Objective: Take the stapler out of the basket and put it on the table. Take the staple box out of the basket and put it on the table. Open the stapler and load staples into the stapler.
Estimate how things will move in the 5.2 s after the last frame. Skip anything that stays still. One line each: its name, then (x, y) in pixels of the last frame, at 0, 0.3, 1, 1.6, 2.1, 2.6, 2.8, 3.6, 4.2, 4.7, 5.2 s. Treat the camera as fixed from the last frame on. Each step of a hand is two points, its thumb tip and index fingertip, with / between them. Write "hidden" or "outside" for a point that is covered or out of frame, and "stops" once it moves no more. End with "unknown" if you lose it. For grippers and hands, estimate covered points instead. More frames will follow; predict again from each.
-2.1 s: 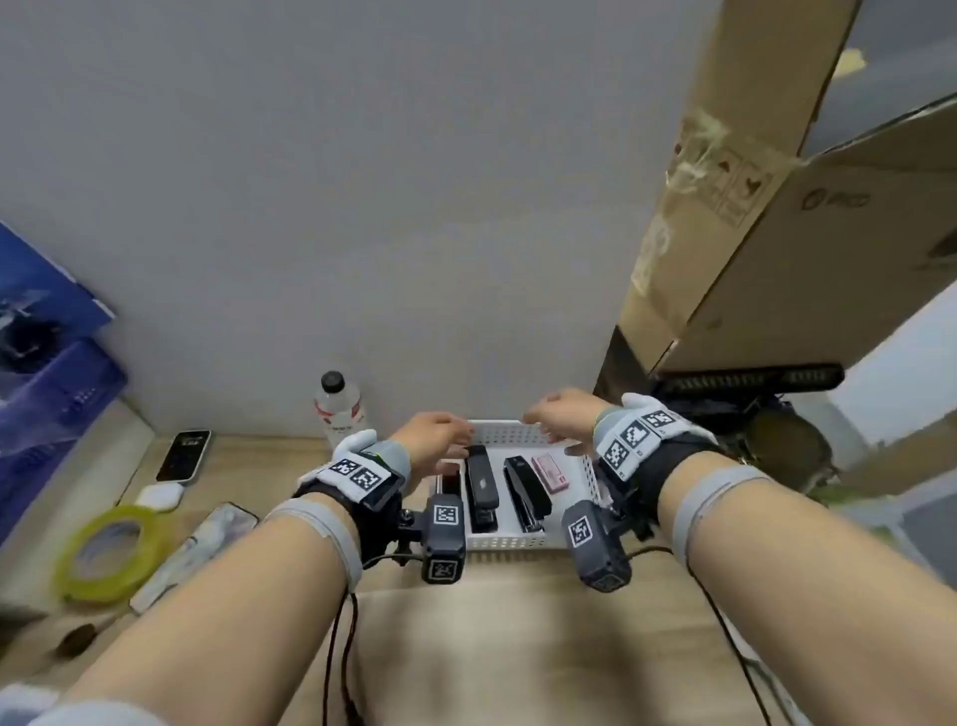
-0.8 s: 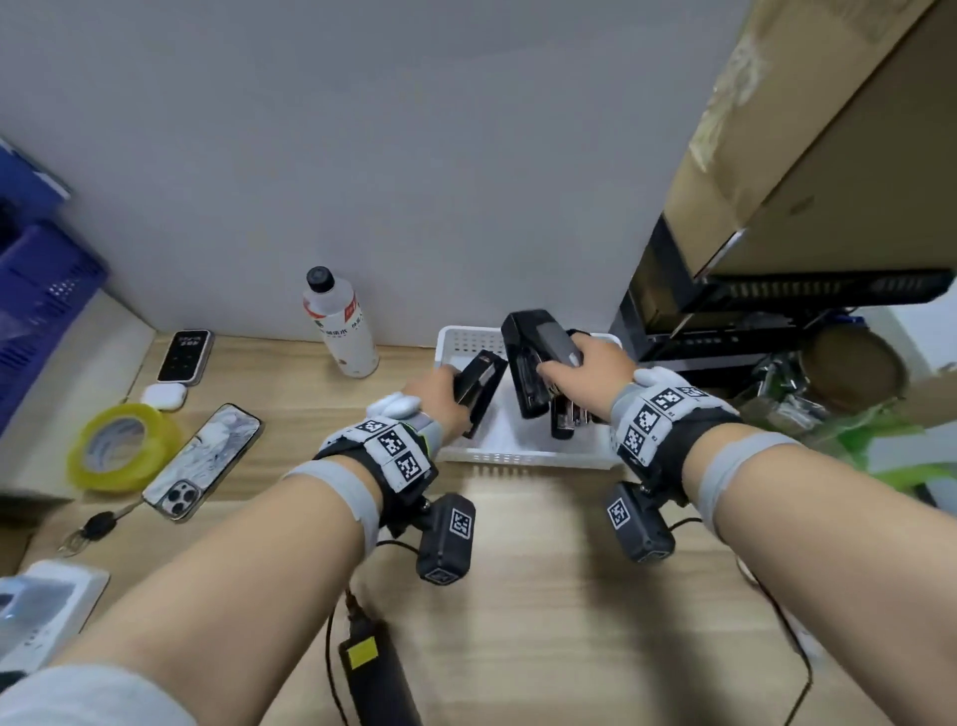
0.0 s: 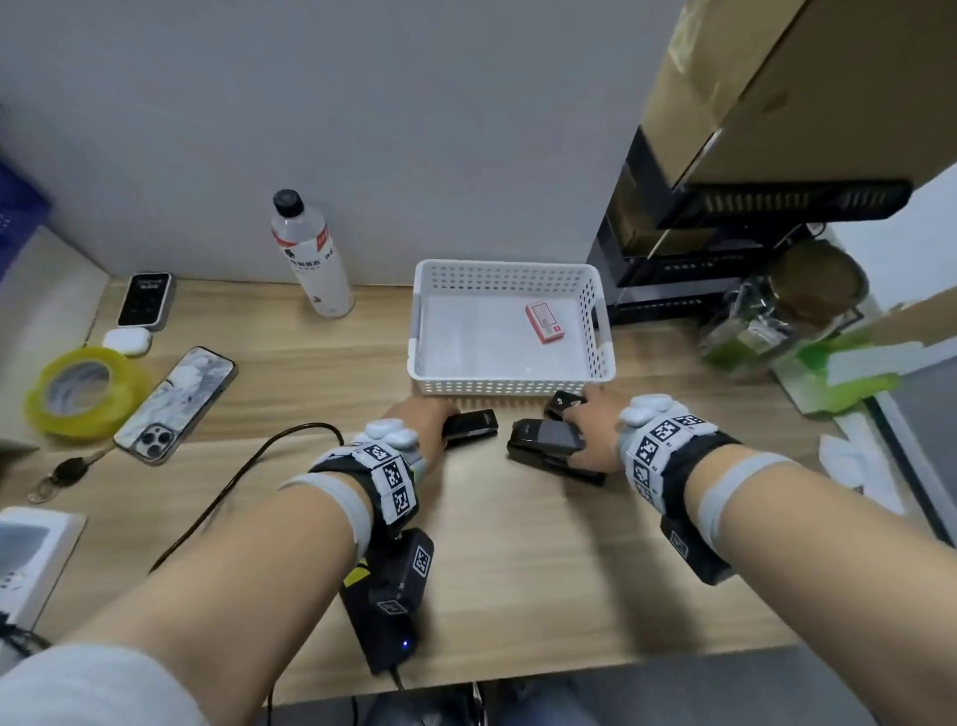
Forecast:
small black stapler: (468, 427) (474, 426) (460, 428) (460, 428) (460, 428) (460, 428) (460, 428) (460, 428) (457, 433) (448, 455) (432, 466)
large grey and black stapler: (550, 448) (550, 449) (643, 423) stops
glossy black stapler: (564, 406) (565, 404) (607, 423) stops
red staple box: (544, 320) (544, 320) (516, 367) (481, 423) (502, 509) (483, 536) (461, 523) (471, 537) (456, 570) stops
white inner staple tray: hidden hidden hidden hidden hidden (453, 519) (432, 501) (427, 494) stops
left hand: (439, 432)/(454, 423) (447, 437)/(457, 427) (418, 388)/(424, 391) (424, 388)/(433, 391) (431, 428)/(432, 419) (476, 525)/(470, 481) (451, 508)/(448, 478) (427, 500)/(417, 462) (431, 443)/(427, 430) (427, 449)/(416, 435) (397, 447)/(390, 435)
right hand: (570, 459)/(579, 440) (556, 459)/(573, 433) (545, 336)/(535, 330) (490, 444)/(462, 407) (515, 502)/(498, 474) (497, 516)/(480, 491) (477, 501)/(459, 475) (498, 494)/(481, 454) (523, 433)/(524, 424) (420, 451)/(412, 431) (515, 428)/(514, 416)

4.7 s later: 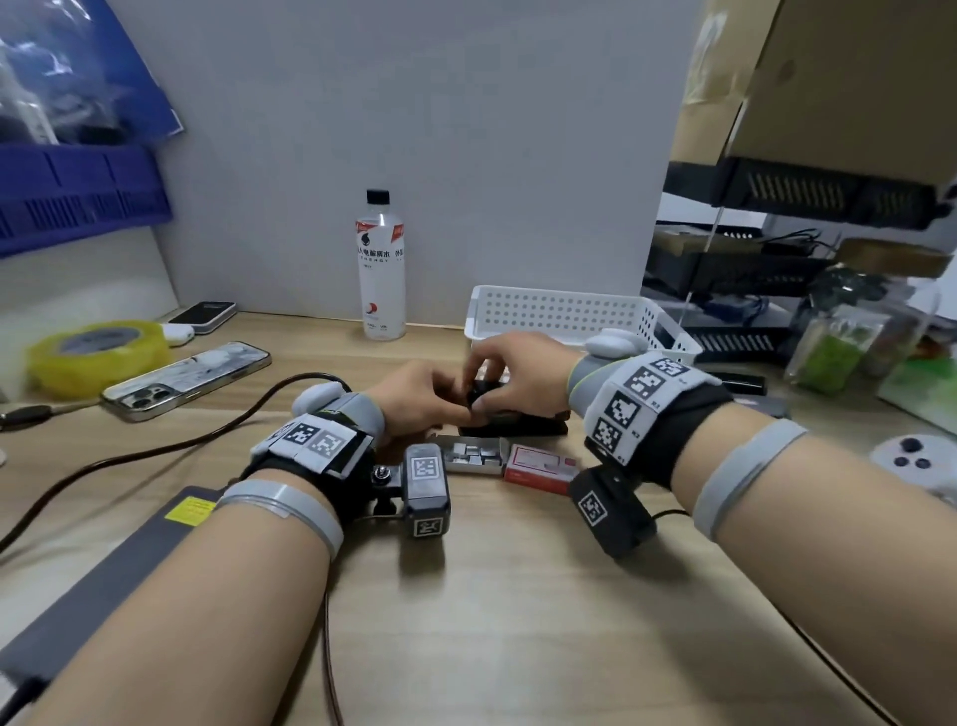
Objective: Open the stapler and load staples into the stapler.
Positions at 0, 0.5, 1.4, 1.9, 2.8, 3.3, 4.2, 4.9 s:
small black stapler: (511, 412) (491, 415) hidden hidden (461, 418) stops
bunch of silver staples: (476, 454) (476, 454) (482, 454) (483, 449) (435, 384) (409, 395) (397, 385) (398, 380)
left hand: (480, 426)/(466, 417) (442, 419)/(434, 410) (472, 465)/(481, 437) (473, 457)/(484, 442) (435, 380)/(461, 375) (425, 379)/(435, 381) (396, 393)/(410, 376) (395, 389)/(409, 370)
right hand: (474, 407)/(466, 385) (597, 380)/(593, 366) (495, 461)/(491, 444) (493, 459)/(484, 443) (445, 382)/(441, 364) (424, 380)/(428, 375) (435, 397)/(426, 395) (422, 368)/(423, 380)

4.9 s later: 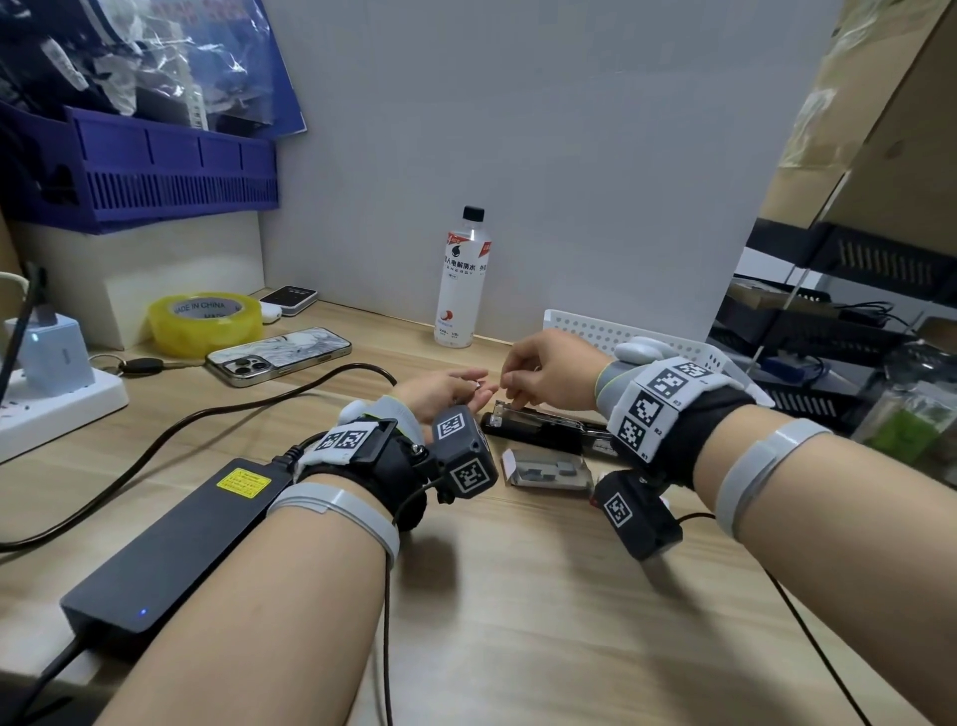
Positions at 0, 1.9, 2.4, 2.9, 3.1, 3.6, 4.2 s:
left hand: (476, 394)/(488, 379) (507, 396)/(514, 400) (470, 396)/(484, 384) (480, 362)/(490, 375) (480, 361)/(491, 373) (475, 367)/(492, 376) (490, 375)/(506, 372)
right hand: (505, 378)/(504, 390) (509, 396)/(501, 391) (519, 400)/(519, 401) (515, 409)/(514, 406) (507, 366)/(513, 387) (491, 370)/(488, 366) (498, 371)/(489, 369)

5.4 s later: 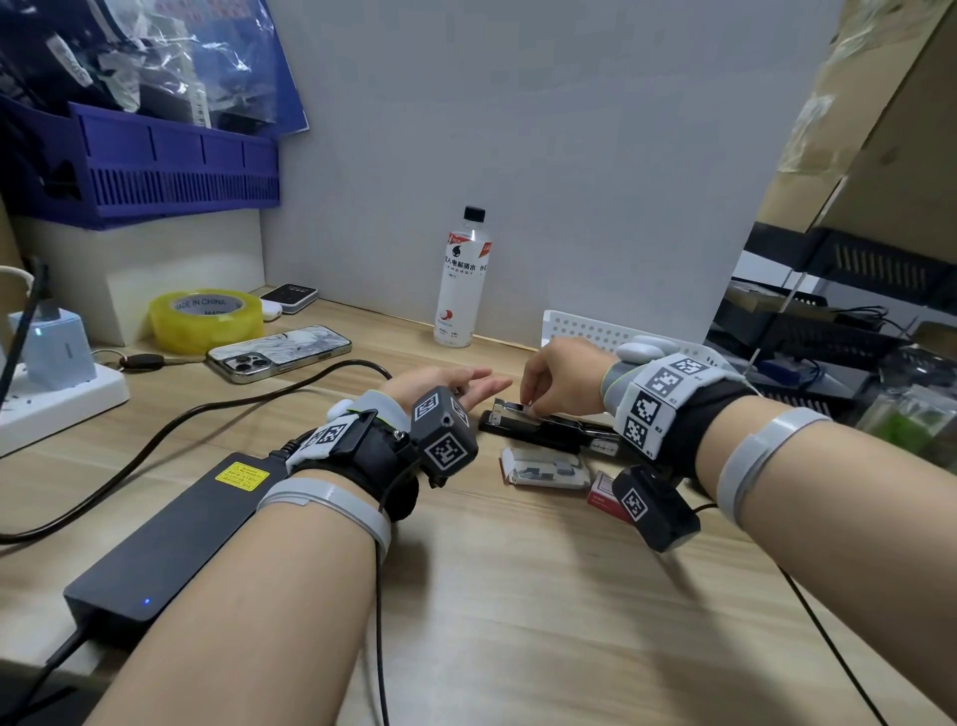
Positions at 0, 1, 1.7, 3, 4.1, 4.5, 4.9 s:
bunch of silver staples: hidden (464, 385) (469, 390) (471, 398) (484, 380) (485, 390) (471, 392)
left hand: (476, 372)/(495, 375) (489, 374)/(504, 370) (489, 386)/(511, 375) (505, 371)/(517, 384) (489, 377)/(490, 383) (499, 384)/(508, 386) (497, 374)/(509, 375)
right hand: (529, 410)/(524, 404) (513, 369)/(501, 368) (491, 384)/(491, 386) (504, 378)/(508, 367) (535, 413)/(536, 406) (516, 361)/(519, 356) (521, 367)/(523, 365)

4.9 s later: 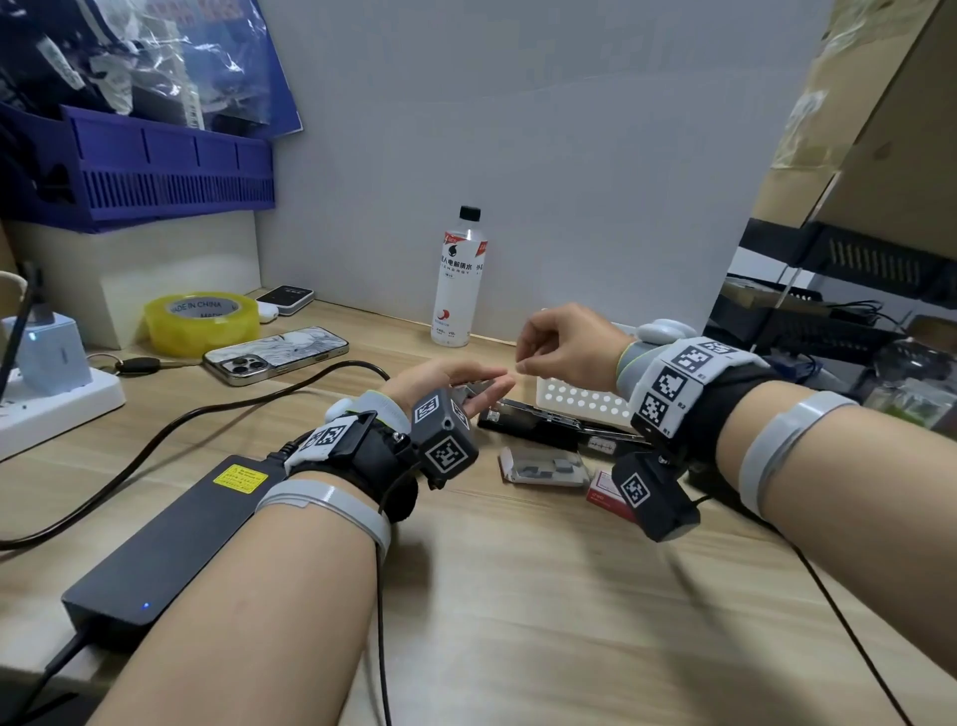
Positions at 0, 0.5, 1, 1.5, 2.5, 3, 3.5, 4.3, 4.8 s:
left hand: (495, 372)/(507, 374) (483, 381)/(499, 378) (504, 373)/(513, 386) (502, 375)/(507, 382) (475, 390)/(488, 378) (496, 375)/(512, 384) (490, 390)/(507, 388) (493, 383)/(505, 380) (501, 381)/(518, 386)
right hand: (519, 366)/(520, 363) (555, 409)/(535, 416) (514, 372)/(520, 369) (516, 384)/(517, 378) (524, 375)/(537, 400) (495, 377)/(488, 374) (496, 391)/(500, 390) (495, 383)/(493, 376) (497, 373)/(494, 376)

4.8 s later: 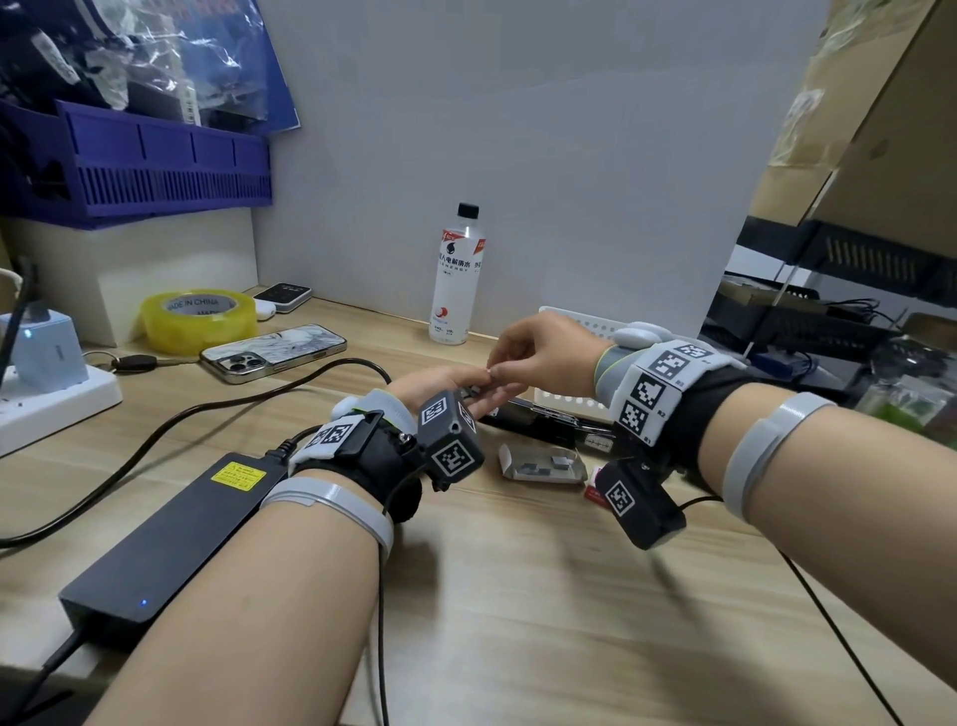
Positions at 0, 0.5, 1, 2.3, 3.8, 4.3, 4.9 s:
bunch of silver staples: (473, 391) hidden hidden (478, 378) (492, 371) hidden hidden
left hand: (499, 378)/(516, 383) (494, 388)/(508, 380) (462, 380)/(472, 364) (482, 369)/(502, 374) (499, 353)/(509, 369) (495, 372)/(508, 377) (498, 390)/(499, 400)
right hand: (495, 370)/(492, 373) (500, 377)/(501, 377) (539, 404)/(538, 404) (497, 370)/(488, 373) (500, 368)/(497, 371) (525, 378)/(528, 376) (554, 407)/(549, 406)

